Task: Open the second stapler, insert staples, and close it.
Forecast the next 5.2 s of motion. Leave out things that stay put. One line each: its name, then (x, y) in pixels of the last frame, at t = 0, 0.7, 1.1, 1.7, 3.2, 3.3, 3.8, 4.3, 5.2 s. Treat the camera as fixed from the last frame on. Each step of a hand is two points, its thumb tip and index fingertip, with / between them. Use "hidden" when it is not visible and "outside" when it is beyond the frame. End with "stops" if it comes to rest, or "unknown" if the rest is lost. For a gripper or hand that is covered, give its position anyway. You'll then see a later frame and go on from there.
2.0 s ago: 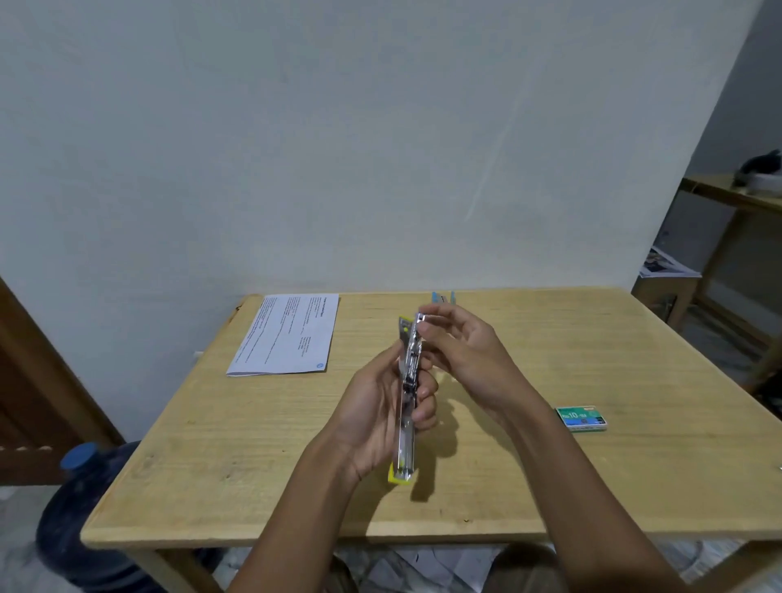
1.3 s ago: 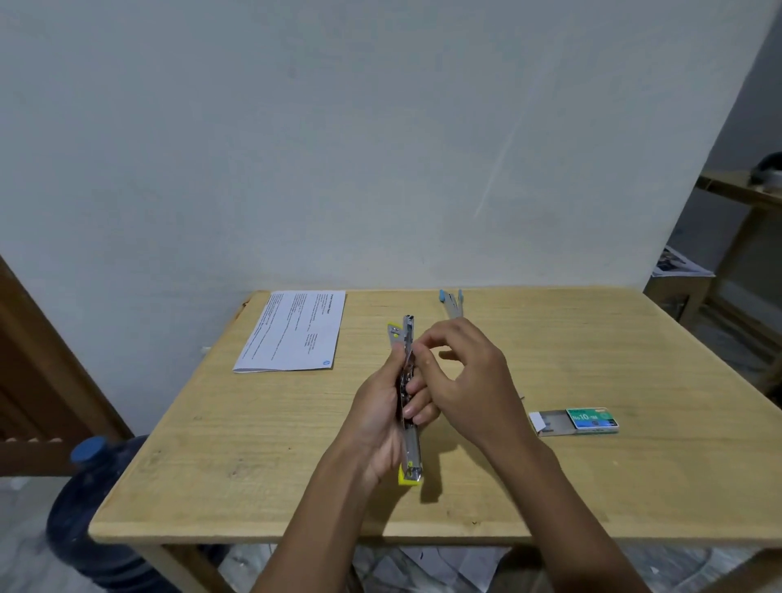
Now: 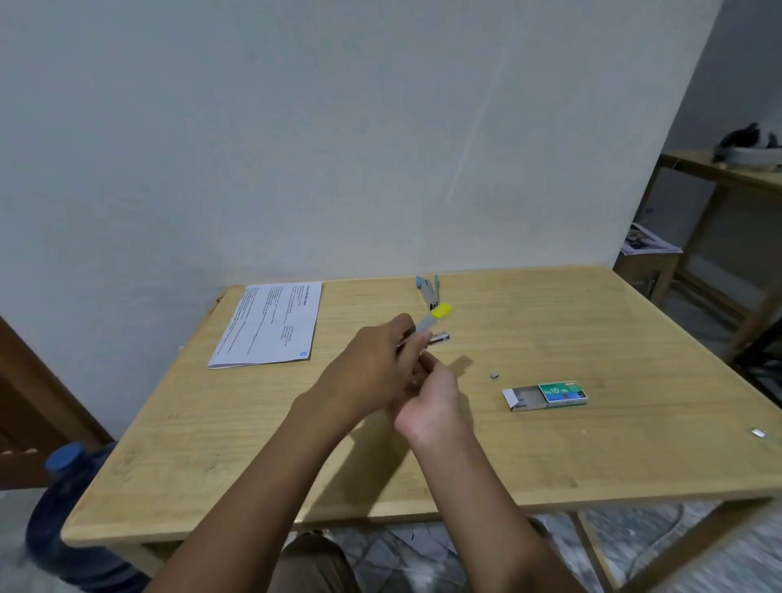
metal stapler with yellow tips: (424, 328) (406, 407) (415, 408) stops
short strip of staples: hidden hidden hidden hidden (521, 360) (511, 353) (478, 360) (436, 373) hidden
left hand: (428, 328)/(411, 348) (423, 366)/(423, 386) (432, 364)/(433, 387) (432, 367)/(433, 390) (431, 371)/(435, 391) (431, 371)/(436, 391) (432, 370)/(437, 392) (435, 372)/(440, 393) (428, 368)/(431, 398)
right hand: (409, 352)/(398, 335) (447, 349)/(455, 372) (459, 350)/(452, 355) (535, 396)/(543, 409) (522, 364)/(526, 363) (517, 357)/(514, 354) (484, 362)/(479, 369) (443, 368)/(436, 372) (432, 368)/(427, 363)

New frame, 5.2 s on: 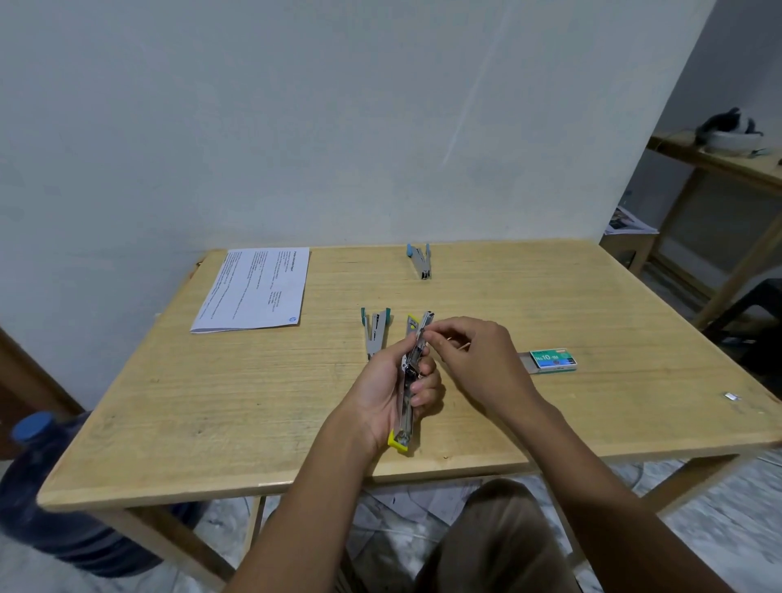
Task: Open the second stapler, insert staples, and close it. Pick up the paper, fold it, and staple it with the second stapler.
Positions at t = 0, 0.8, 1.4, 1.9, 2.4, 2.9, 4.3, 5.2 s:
metal stapler with yellow tips: (408, 374) (409, 373) (408, 372) (408, 377) (412, 376) (411, 364) (453, 335) (415, 295)
left hand: (423, 332)/(427, 362) (424, 334)/(431, 354) (415, 334)/(433, 359) (415, 335)/(438, 352) (417, 337)/(441, 354) (400, 330)/(424, 348) (428, 326)/(473, 355) (266, 305)/(208, 304)
right hand: (428, 332)/(422, 328) (433, 338)/(423, 324) (427, 361)/(428, 353) (421, 338)/(415, 322) (434, 349)/(427, 339) (428, 420)/(416, 384) (453, 285)/(432, 312) (397, 244)/(387, 269)

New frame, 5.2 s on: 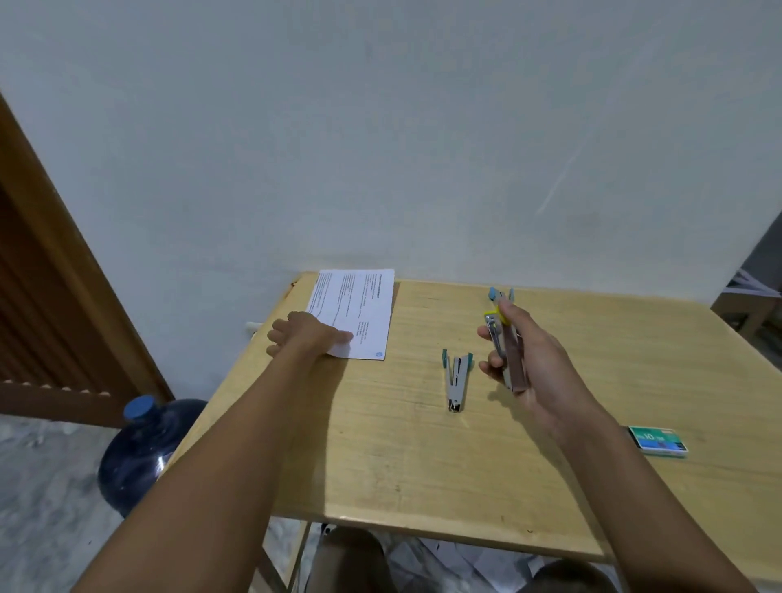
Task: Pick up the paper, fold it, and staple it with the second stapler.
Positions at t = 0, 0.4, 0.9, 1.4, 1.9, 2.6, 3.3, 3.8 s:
metal stapler with yellow tips: (510, 351) (501, 339) (535, 278) (490, 349) (566, 319) (504, 336) (467, 375) (479, 382)
printed white paper sheet: (351, 313) (355, 298) (436, 287) (434, 320) (438, 309) (418, 295) (402, 291) (405, 296)
left hand: (351, 333)/(300, 325) (332, 313)/(329, 303) (382, 311)/(393, 303) (399, 278)/(424, 296) (386, 317)/(397, 296) (424, 333)/(425, 346) (421, 328)/(428, 350) (428, 332)/(434, 350)
right hand: (496, 298)/(481, 320) (480, 284)/(468, 308) (490, 269)/(499, 264) (491, 361)/(457, 336) (524, 299)/(517, 313) (462, 329)/(462, 343) (455, 335)/(443, 359) (456, 331)/(452, 345)

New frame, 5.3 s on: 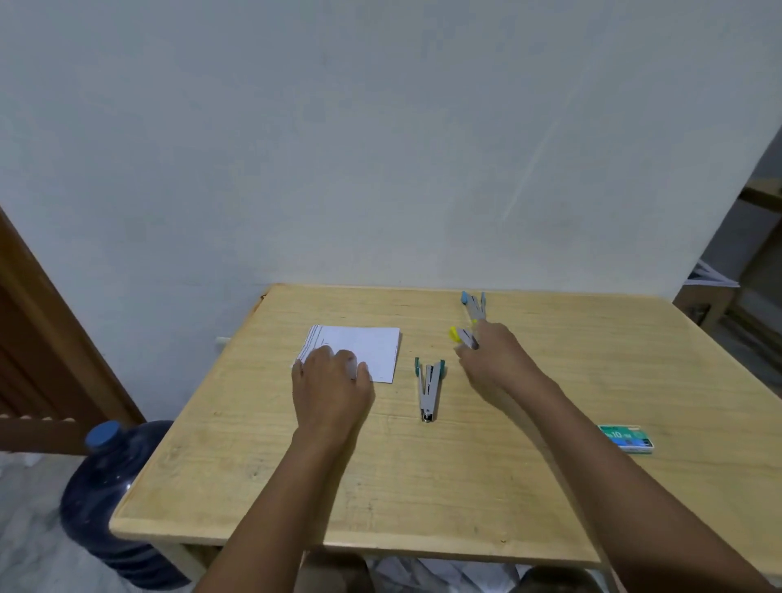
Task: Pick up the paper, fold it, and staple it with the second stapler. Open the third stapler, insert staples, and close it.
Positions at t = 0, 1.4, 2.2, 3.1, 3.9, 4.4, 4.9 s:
metal stapler with yellow tips: (467, 337) (438, 306) stops
metal stapler with green tips: (429, 389) (429, 389) (427, 388) (435, 394) (424, 391) (407, 392) (375, 418)
left hand: (358, 363)/(353, 365) (360, 361)/(351, 361) (375, 365)/(363, 361) (429, 367)/(419, 363) (421, 375)/(432, 370) (379, 356)/(398, 364) (355, 350)/(380, 360)
right hand: (462, 344)/(474, 350) (439, 318)/(438, 319) (433, 364)/(447, 384) (432, 371)/(434, 370) (433, 355)/(431, 347) (459, 354)/(454, 353) (426, 394)/(417, 383)

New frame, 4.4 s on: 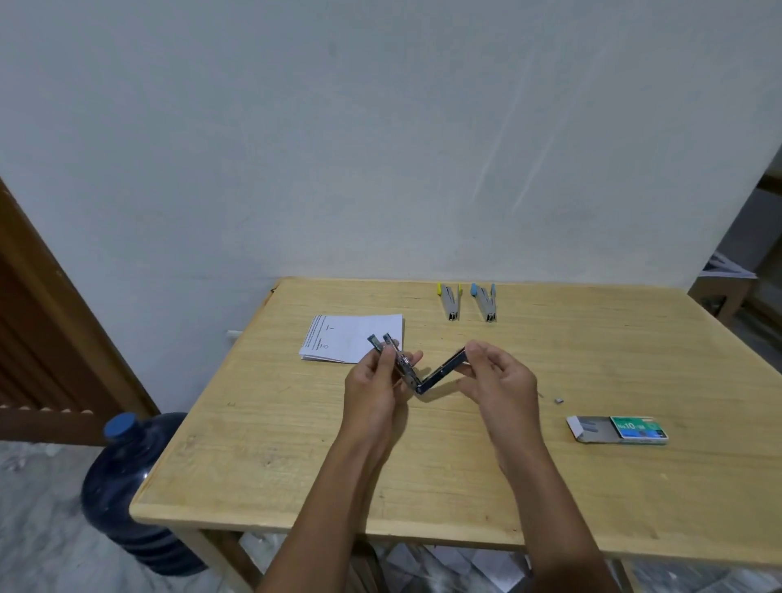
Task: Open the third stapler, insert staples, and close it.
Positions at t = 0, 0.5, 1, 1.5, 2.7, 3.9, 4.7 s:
metal stapler with green tips: (418, 383) (387, 406) (395, 417) (396, 419) (411, 406) (419, 401) (431, 419)
left hand: (389, 348)/(408, 356) (365, 342)/(390, 352) (375, 340)/(406, 365) (374, 342)/(402, 368) (412, 316)/(434, 349) (451, 321)/(453, 356) (437, 342)/(453, 368)
right hand: (470, 345)/(464, 344) (437, 385)/(428, 374) (395, 364)/(386, 351) (394, 379)/(392, 377) (420, 351)/(421, 338) (495, 365)/(481, 359) (535, 349)/(529, 358)

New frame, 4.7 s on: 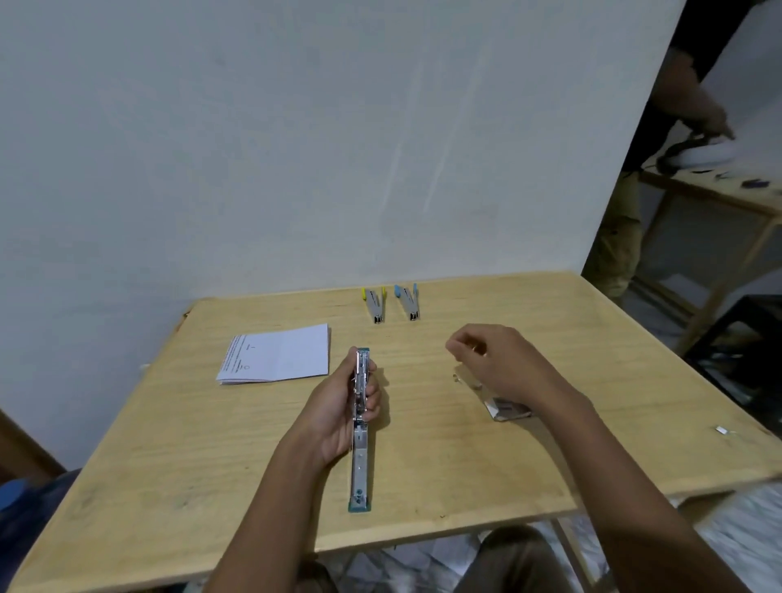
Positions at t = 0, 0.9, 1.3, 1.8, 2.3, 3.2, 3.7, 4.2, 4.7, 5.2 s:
left hand: (359, 347)/(376, 370) (350, 351)/(371, 373) (353, 348)/(373, 371) (365, 350)/(384, 380) (368, 353)/(384, 373) (375, 362)/(384, 376) (374, 359)/(388, 372) (371, 359)/(390, 374) (376, 367)/(391, 375) (370, 364)/(387, 374)
right hand: (449, 341)/(446, 351) (518, 396)/(511, 410) (467, 358)/(464, 364) (384, 368)/(373, 356) (378, 377)/(369, 370) (376, 369)/(357, 362) (370, 376)/(376, 373) (376, 382)/(370, 380) (389, 402)/(377, 404) (387, 388)/(381, 377)

